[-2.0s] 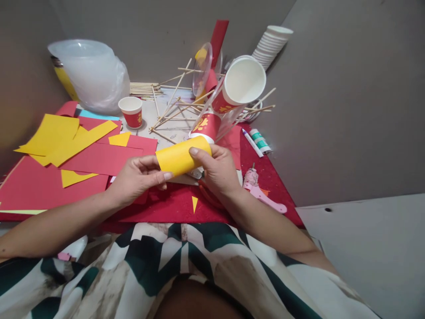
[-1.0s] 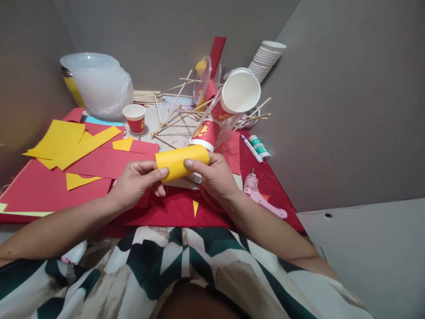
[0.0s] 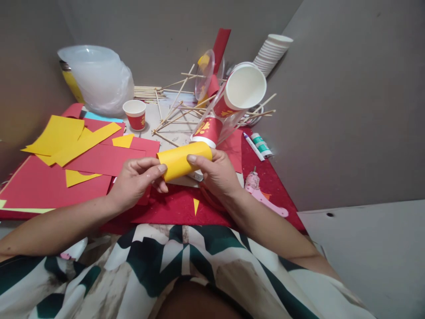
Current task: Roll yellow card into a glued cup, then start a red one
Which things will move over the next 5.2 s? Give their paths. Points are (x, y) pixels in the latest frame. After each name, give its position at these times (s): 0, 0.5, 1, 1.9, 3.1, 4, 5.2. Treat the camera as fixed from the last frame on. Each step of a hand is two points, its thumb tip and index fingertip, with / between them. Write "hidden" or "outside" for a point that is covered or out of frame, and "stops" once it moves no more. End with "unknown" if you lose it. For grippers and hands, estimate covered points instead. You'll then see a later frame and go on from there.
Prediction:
yellow card tube: (185, 160) (184, 160) (173, 141) (168, 135) (183, 154) (184, 154) (186, 158)
left hand: (170, 168)/(167, 173) (173, 169)/(165, 177) (157, 159)/(154, 162) (152, 166)/(154, 167) (165, 166)/(160, 169) (172, 161)/(165, 163) (176, 171)/(172, 161)
right hand: (188, 157)/(187, 155) (187, 157)/(186, 156) (205, 148)/(203, 138) (205, 156)/(211, 134) (193, 157)/(189, 153) (191, 154)/(187, 157) (187, 159)/(185, 159)

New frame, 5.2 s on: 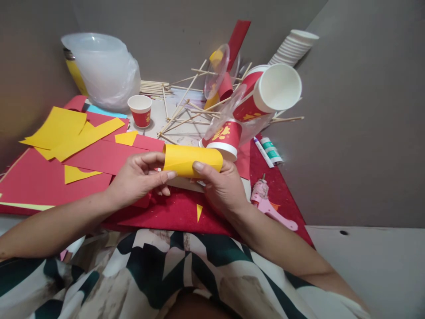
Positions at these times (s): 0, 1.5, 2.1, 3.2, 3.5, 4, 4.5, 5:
left hand: (181, 177)/(177, 164) (179, 171)/(174, 168) (175, 169)/(166, 172) (179, 173)/(173, 176) (177, 175)/(176, 176) (174, 177)/(174, 174) (177, 172)/(169, 178) (175, 169)/(169, 176)

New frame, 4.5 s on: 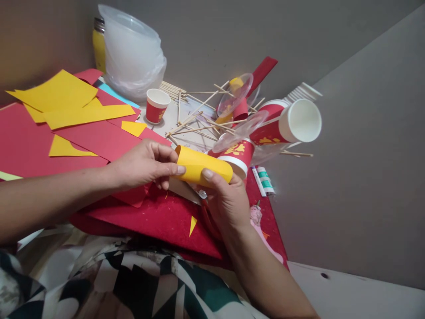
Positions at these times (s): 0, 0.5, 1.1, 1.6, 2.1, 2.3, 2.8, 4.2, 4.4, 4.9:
left hand: (190, 173)/(179, 177) (187, 169)/(177, 175) (186, 170)/(182, 165) (188, 173)/(177, 173) (188, 162)/(177, 166) (189, 157)/(175, 165) (191, 166)/(177, 168) (191, 172)/(176, 172) (190, 169)/(175, 176) (194, 171)/(182, 168)
right hand: (204, 169)/(205, 167) (201, 168)/(202, 166) (202, 167)/(200, 163) (200, 169)/(198, 166) (201, 168)/(197, 168) (199, 169)/(196, 168) (203, 168)/(199, 168) stops

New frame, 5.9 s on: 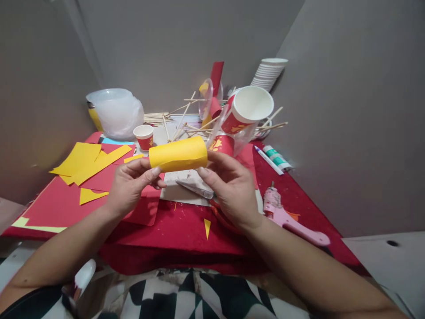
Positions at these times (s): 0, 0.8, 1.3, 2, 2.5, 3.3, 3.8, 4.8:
yellow card tube: (178, 155) (184, 165) (186, 166) (187, 167) (185, 167) (177, 175) (176, 181) (177, 176)
left hand: (162, 171)/(159, 170) (171, 177)/(161, 175) (171, 180)/(164, 180) (172, 179)/(164, 181) (168, 176)/(160, 179) (172, 184)/(167, 190) (175, 188)/(170, 195) (173, 184)/(170, 192)
right hand: (197, 170)/(200, 152) (197, 166)/(200, 175) (191, 172)/(192, 180) (188, 175)/(183, 176) (194, 166)/(186, 179) (183, 192)/(174, 182) (180, 191)/(179, 191) (186, 187)/(184, 186)

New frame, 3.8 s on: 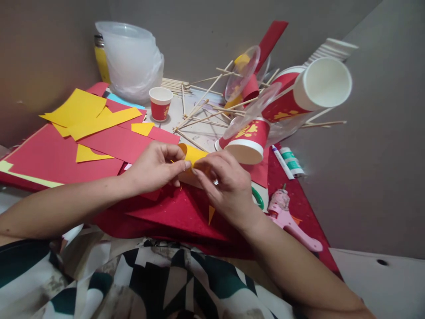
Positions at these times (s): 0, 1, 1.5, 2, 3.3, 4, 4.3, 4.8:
yellow card tube: (194, 157) (199, 151) (201, 101) hidden (214, 144) (212, 146) (209, 144) (185, 103)
left hand: (190, 165)/(184, 171) (192, 160)/(186, 168) (176, 143)/(177, 145) unknown
right hand: (196, 169)/(195, 169) (206, 165)/(205, 165) (218, 161)/(210, 164) (225, 156)/(207, 151) (215, 152)/(208, 154) (213, 155)/(207, 154) (214, 152)/(207, 154) (229, 159)/(231, 136)

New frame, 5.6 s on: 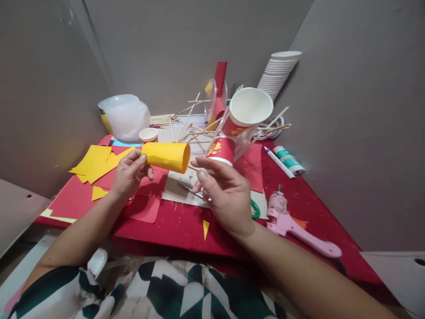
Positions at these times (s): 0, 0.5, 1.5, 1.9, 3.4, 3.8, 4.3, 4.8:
yellow card tube: (166, 157) (177, 164) (178, 166) (177, 169) (174, 177) (157, 158) (171, 175) (177, 176)
left hand: (150, 158)/(147, 158) (159, 170)/(157, 172) (167, 175)/(167, 174) (166, 173)/(161, 182) (160, 173)/(156, 180) (147, 162)/(146, 172) (164, 185)/(165, 194) (167, 184)/(166, 189)
right hand: (197, 172)/(196, 161) (180, 179)/(179, 173) (185, 173)/(182, 174) (181, 175)/(180, 175) (183, 173)/(188, 183) (188, 177)/(192, 164) (175, 191)/(165, 178) (175, 191)/(173, 189)

